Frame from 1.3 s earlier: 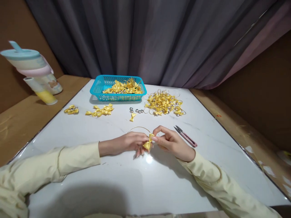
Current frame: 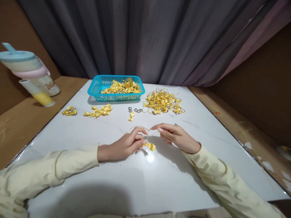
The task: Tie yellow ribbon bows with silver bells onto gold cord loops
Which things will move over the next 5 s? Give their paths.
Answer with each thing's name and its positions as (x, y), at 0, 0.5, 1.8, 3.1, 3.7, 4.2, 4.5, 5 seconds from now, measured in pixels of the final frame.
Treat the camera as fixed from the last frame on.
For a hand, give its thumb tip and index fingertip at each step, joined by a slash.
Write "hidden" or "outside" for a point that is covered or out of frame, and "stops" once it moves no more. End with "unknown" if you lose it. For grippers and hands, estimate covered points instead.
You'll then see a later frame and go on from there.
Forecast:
yellow ribbon bow: (149, 146) (148, 144) (148, 135) (149, 135) (148, 143) (143, 132) (144, 135) (144, 147)
left hand: (145, 140)/(148, 136) (142, 136)/(145, 134) (145, 135)/(142, 143) (147, 137)/(141, 146) (145, 146)/(149, 146) (149, 137)/(148, 130) (149, 139)/(149, 134) (150, 147)/(142, 152)
right hand: (158, 129)/(151, 131) (150, 146)/(153, 151) (151, 136)/(153, 142) (152, 135)/(154, 139) (150, 138)/(151, 147) (146, 146)/(148, 144) (143, 146)/(141, 143) (147, 154)/(147, 153)

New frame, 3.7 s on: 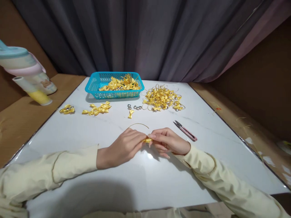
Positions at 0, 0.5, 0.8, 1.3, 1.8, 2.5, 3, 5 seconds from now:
yellow ribbon bow: (147, 140) (142, 129) (143, 133) (144, 145) (147, 145) (150, 147) (146, 135) hidden
thin gold cord: hidden hidden hidden hidden (150, 137) (155, 134) (147, 121) (143, 118)
left hand: (145, 143)/(148, 144) (148, 134)/(148, 127) (149, 137)/(148, 131) (150, 144)/(141, 150) (147, 141)/(144, 152) (145, 151)/(141, 153) (143, 138)/(144, 137) unknown
right hand: (149, 135)/(151, 144) (146, 143)/(148, 141) (143, 144)/(140, 140) (147, 151)/(146, 150) (154, 132)/(152, 136) (159, 116)/(154, 104) (140, 114)/(142, 115) (135, 101)/(140, 101)

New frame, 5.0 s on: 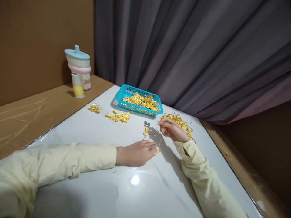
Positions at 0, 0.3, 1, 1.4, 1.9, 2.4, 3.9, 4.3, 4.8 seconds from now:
yellow ribbon bow: hidden (157, 148) (158, 140) (162, 144) (164, 150) (163, 148) stops
thin gold cord: (161, 140) (168, 139) (166, 154) (169, 160) (164, 160) (163, 157) (161, 158) stops
pair of small silver bells: hidden (180, 127) (178, 169) (179, 172) (168, 164) (166, 160) (161, 163) stops
curved gold cord piece: (149, 140) (149, 140) (147, 135) (146, 132) (141, 136) (138, 136) (138, 139) stops
right hand: (159, 123)/(161, 124) (182, 123)/(182, 125) (181, 174)/(180, 176) (176, 169)/(172, 172) (176, 150)/(170, 151) (175, 154)/(173, 153) (167, 156)/(164, 159) stops

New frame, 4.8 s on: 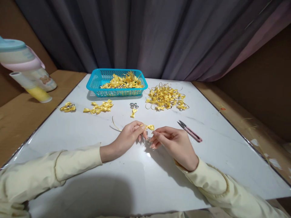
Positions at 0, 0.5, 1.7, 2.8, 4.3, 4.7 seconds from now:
yellow ribbon bow: (149, 127) (149, 130) (150, 130) (161, 152) (157, 140) (156, 135)
left hand: (147, 126)/(147, 130) (147, 128)/(147, 132) (143, 133)/(146, 134) (148, 154)/(156, 156) (154, 138)/(154, 140) (153, 133)/(152, 136)
right hand: (152, 133)/(153, 136) (154, 135)/(155, 138) (154, 136)/(154, 134) (152, 144)/(146, 129) (158, 126)/(159, 119) (156, 130)/(158, 120)

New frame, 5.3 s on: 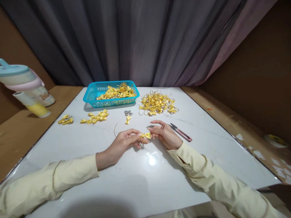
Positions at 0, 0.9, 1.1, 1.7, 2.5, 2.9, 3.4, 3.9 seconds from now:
yellow ribbon bow: (145, 136) (147, 141) (148, 144) (148, 141) (146, 139) (146, 137) (145, 135) (144, 133)
pair of small silver bells: (141, 144) (146, 144) (148, 148) (148, 145) (147, 142) (146, 140) hidden hidden
left hand: (142, 134)/(142, 136) (145, 139)/(142, 144) (146, 141)/(143, 147) (145, 139)/(143, 144) (144, 137)/(142, 142) (144, 135)/(142, 140) (141, 134)/(141, 138) (141, 135)/(141, 142)
right hand: (148, 129)/(152, 122) (156, 119)/(163, 116) (155, 120)/(162, 118) (154, 129)/(153, 116) (154, 128)/(152, 112) (153, 131)/(146, 127) (142, 140)/(148, 144) (141, 138)/(145, 144)

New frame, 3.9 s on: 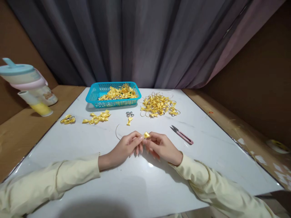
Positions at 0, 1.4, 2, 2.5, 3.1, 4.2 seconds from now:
yellow ribbon bow: (146, 135) (145, 137) (145, 137) (148, 141) (148, 142) (146, 138)
pair of small silver bells: hidden (144, 142) (144, 143) (145, 146) (147, 148) hidden
left hand: (143, 137)/(142, 144) (143, 136)/(142, 144) (143, 137)/(143, 145) (146, 141)/(144, 149) (147, 143)/(142, 154) (145, 140)/(143, 149)
right hand: (142, 140)/(147, 146) (149, 143)/(145, 130) (147, 138)/(153, 148) (152, 140)/(153, 146) (154, 143)/(153, 146) (143, 144)/(149, 150)

